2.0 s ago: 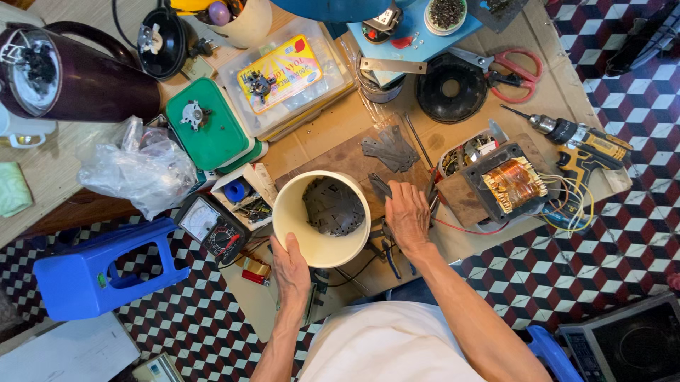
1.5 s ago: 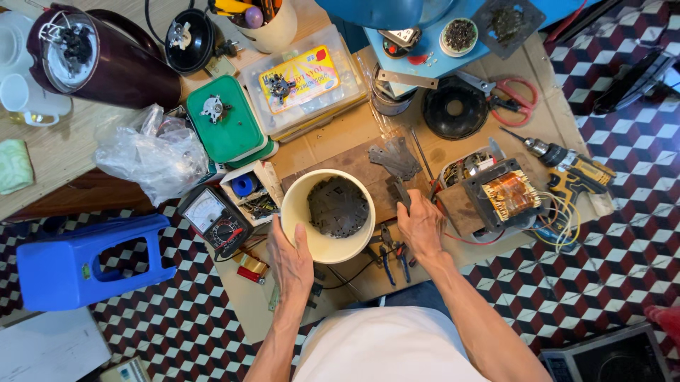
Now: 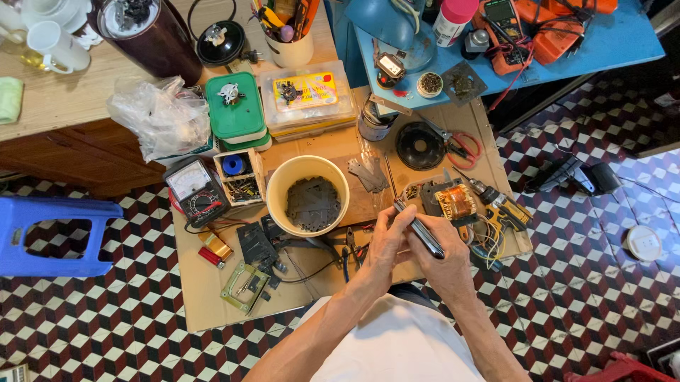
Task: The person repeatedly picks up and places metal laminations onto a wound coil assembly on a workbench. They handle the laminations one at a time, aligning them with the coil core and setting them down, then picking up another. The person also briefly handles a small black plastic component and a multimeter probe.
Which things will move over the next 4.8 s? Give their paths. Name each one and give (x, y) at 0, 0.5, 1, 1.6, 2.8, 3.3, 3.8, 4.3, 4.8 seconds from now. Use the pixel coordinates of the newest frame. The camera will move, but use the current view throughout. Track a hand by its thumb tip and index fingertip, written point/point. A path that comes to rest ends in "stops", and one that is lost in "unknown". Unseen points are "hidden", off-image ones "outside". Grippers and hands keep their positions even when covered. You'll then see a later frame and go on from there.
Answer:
stack of E-shaped metal laminations: (420, 229) (420, 201) (408, 195) (395, 194) (337, 109) stops
copper-wound transformer: (452, 204) (452, 204) (452, 204) (452, 204) (452, 204) (452, 204) (452, 204) (461, 229) (464, 228)
small brown wooden board: (433, 207) (433, 207) (433, 207) (433, 207) (433, 207) (433, 207) (433, 207) (440, 233) (445, 233)
left hand: (408, 212)/(404, 209) (419, 186)/(403, 183) (412, 186)/(386, 182) (412, 178)/(366, 168) (340, 99)/(333, 101) (365, 115)/(350, 97) (422, 255)/(412, 236) (431, 234)/(428, 231) (441, 231)/(428, 226)
right hand: (411, 236)/(415, 217) (420, 205)/(423, 186) (412, 201)/(413, 183) (410, 198)/(410, 184) (503, 268)/(506, 249) (527, 237)/(529, 229) (505, 214)/(492, 215) (484, 215)/(470, 217) (481, 217)/(470, 216)

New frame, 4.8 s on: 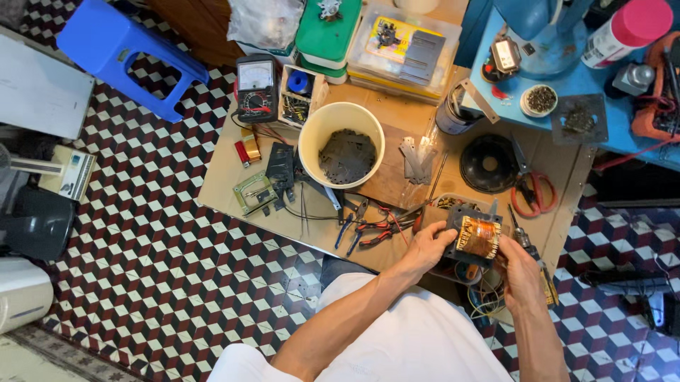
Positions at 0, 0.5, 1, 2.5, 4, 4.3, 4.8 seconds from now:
copper-wound transformer: (476, 237) (477, 236) (473, 231) (332, 140) (327, 109) stops
small brown wooden board: (455, 232) (456, 232) (450, 229) (342, 151) (356, 139) stops
left hand: (453, 231)/(446, 223) (445, 229)/(431, 219) (450, 226)/(415, 210) (317, 138)/(306, 134) (302, 111)/(325, 115) (320, 129)/(332, 124) (332, 125)/(338, 125)
right hand: (503, 239)/(492, 234) (527, 236)/(517, 235) (503, 224)/(490, 225) (389, 148)/(412, 144) (399, 142)/(394, 141) (411, 144)/(407, 148) (416, 139)/(410, 141)

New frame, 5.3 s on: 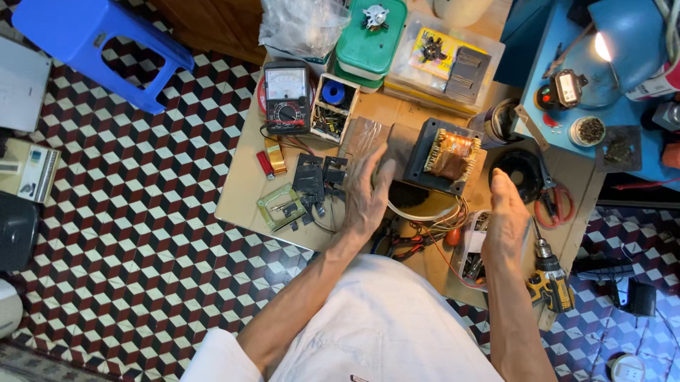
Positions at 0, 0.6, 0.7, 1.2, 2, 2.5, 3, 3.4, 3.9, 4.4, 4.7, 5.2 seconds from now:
E-shaped metal lamination: hidden hidden hidden hidden hidden hidden hidden (466, 75) (426, 1) (413, 124) (379, 196) (383, 139)
left hand: (391, 167)/(382, 146) (418, 177)/(405, 157) (418, 176)/(406, 157) (414, 169)/(405, 154) (448, 109)/(477, 50) (447, 109)/(479, 50) (449, 106)/(481, 46) (453, 105)/(482, 49) outside (368, 139)/(396, 112) (350, 215)/(345, 177) (364, 142)/(369, 149)
right hand: (500, 179)/(492, 171) (461, 181)/(472, 159) (462, 180)/(472, 159) (460, 175)/(469, 155) (492, 313)/(494, 315) (467, 312)/(469, 308) (456, 306)/(461, 301) (453, 304)/(460, 300) (483, 289)/(486, 279) (451, 170)/(423, 157) (393, 205)/(386, 216) (514, 184)/(492, 183)

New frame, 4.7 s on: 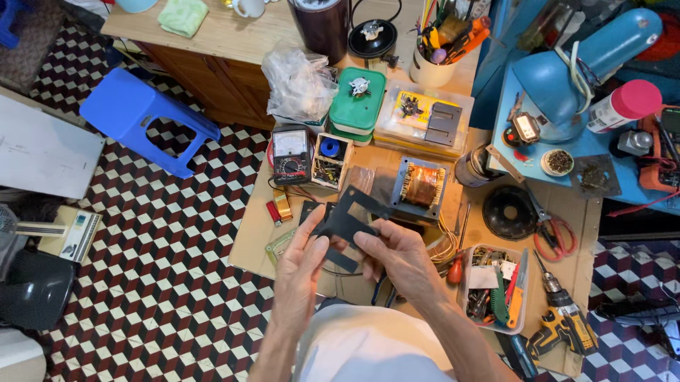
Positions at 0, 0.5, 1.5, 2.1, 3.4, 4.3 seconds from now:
E-shaped metal lamination: (350, 227) (358, 183) (398, 189) (398, 189) hidden hidden
left hand: (323, 242)/(323, 212) (341, 185)/(348, 191) (381, 186)/(382, 189) (381, 186)/(384, 192) (394, 208)/(386, 180) (388, 232)/(354, 176)
right hand: (361, 235)/(357, 245) (463, 217)/(449, 217) (439, 214)/(449, 197) (436, 213)/(444, 195) (440, 209)/(442, 194) (424, 140)/(455, 125)

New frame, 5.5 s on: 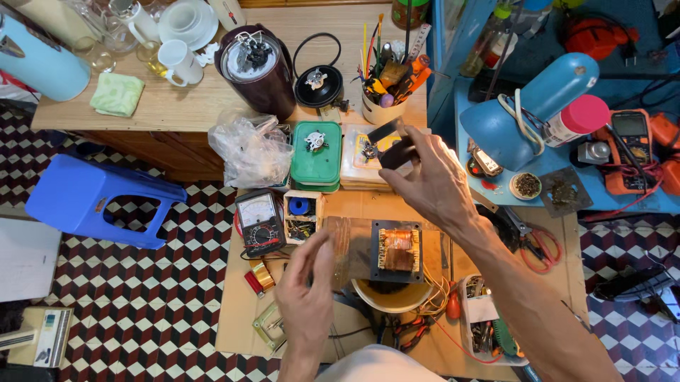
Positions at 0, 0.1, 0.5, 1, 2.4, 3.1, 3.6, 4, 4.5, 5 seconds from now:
copper-wound transformer: (397, 250) (397, 250) (397, 250) (397, 250) (395, 235) (404, 235) (404, 239) (405, 239) (397, 240) (393, 231)
E-shaped metal lamination: (395, 147) (391, 168) (450, 298) (452, 247) (420, 236) (415, 236) hidden hidden hidden hidden
left hand: (328, 251)/(326, 232) (360, 228)/(356, 207) (433, 300)/(436, 306) (395, 274)/(374, 207) (393, 269)/(376, 201) (392, 275)/(374, 203) (399, 277)/(377, 206) (401, 269)/(372, 225) (394, 272)/(366, 229) (361, 210)/(358, 190)
right hand: (387, 176)/(409, 126) (384, 203)/(405, 141) (463, 300)/(456, 278) (469, 246)/(462, 238) (436, 231)/(430, 221) (434, 239)/(433, 235) (428, 260)/(432, 237) (424, 265)/(438, 237) (415, 266)/(424, 237) (469, 281)/(493, 259)

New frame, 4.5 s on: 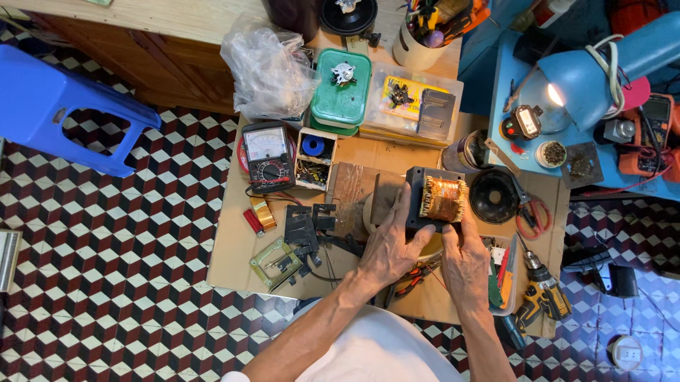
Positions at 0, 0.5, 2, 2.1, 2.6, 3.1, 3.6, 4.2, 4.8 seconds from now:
E-shaped metal lamination: hidden hidden (431, 115) (435, 105) (467, 128) (460, 142) (494, 151) (506, 187) (548, 236)
E-shaped metal lamination: hidden hidden hidden hidden hidden hidden hidden (428, 111) (403, 82)
left hand: (428, 231)/(400, 184) (392, 164)/(389, 142) (417, 138)/(443, 88) (423, 129)/(452, 74) (457, 162)/(486, 86) (443, 132)/(442, 144) (421, 126)/(424, 106) (423, 121)/(424, 104) (382, 87)/(377, 69)
right hand: (449, 227)/(459, 200) (498, 246)/(520, 227) (484, 250)/(490, 241) (491, 246)/(494, 237) (467, 132)/(459, 128) (478, 137)/(460, 135) (500, 154)/(487, 154) (511, 193)/(496, 196) (566, 239)/(570, 219)

